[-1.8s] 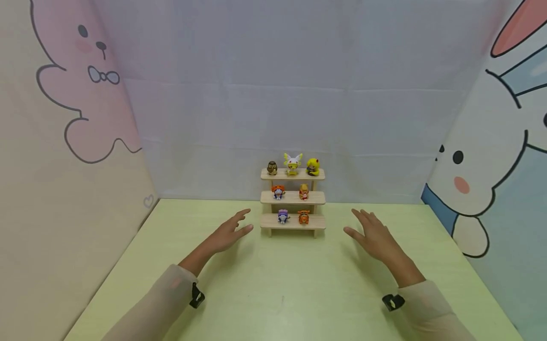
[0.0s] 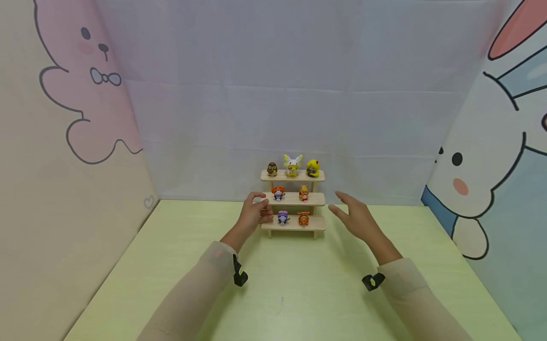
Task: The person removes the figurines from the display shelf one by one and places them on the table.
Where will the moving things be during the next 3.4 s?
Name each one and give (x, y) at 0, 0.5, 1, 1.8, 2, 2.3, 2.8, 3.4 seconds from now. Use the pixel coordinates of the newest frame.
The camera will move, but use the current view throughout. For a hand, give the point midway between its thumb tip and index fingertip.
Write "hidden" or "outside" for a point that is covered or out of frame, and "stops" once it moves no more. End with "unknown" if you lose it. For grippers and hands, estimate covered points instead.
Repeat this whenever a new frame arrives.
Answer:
right hand: (331, 199) (328, 181) (322, 171) (313, 164) stops

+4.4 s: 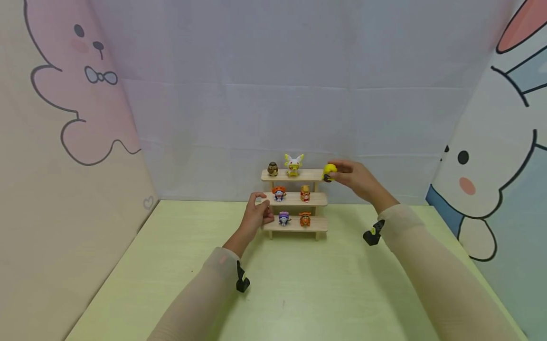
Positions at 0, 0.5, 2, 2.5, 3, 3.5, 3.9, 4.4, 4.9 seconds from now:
yellow and black figurine: (330, 172) (338, 178) (347, 208) (348, 214) stops
right hand: (328, 168) (336, 175) (345, 205) (347, 211) (347, 213) (348, 212) (349, 206) (346, 193) (333, 180)

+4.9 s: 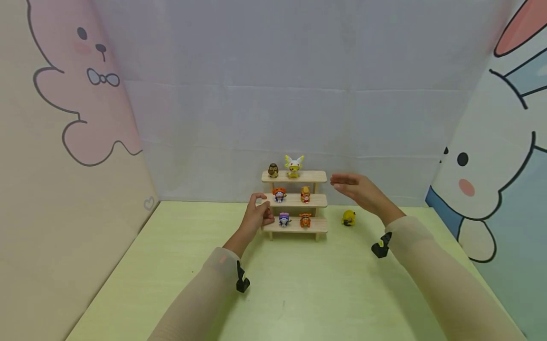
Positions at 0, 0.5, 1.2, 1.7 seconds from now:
right hand: (333, 181) (324, 172) (305, 166) (296, 162)

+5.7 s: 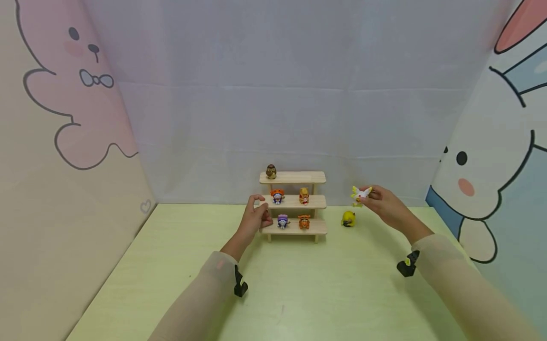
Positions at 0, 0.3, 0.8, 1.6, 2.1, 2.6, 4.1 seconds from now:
white and yellow big-eared figurine: (360, 195) (366, 201) (372, 209) (373, 216) stops
right hand: (358, 194) (365, 199) (370, 209) (371, 215) (371, 215) (372, 212) (352, 179)

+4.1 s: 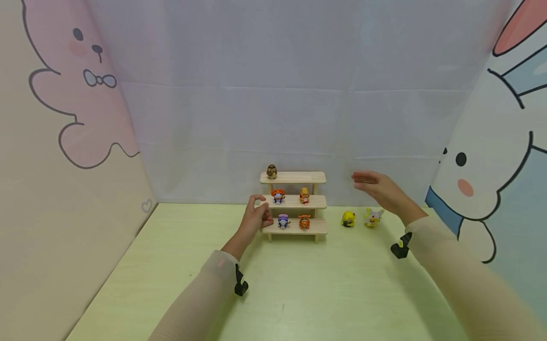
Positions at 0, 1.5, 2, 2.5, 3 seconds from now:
right hand: (353, 179) (304, 169) (289, 169) (276, 167) (268, 166)

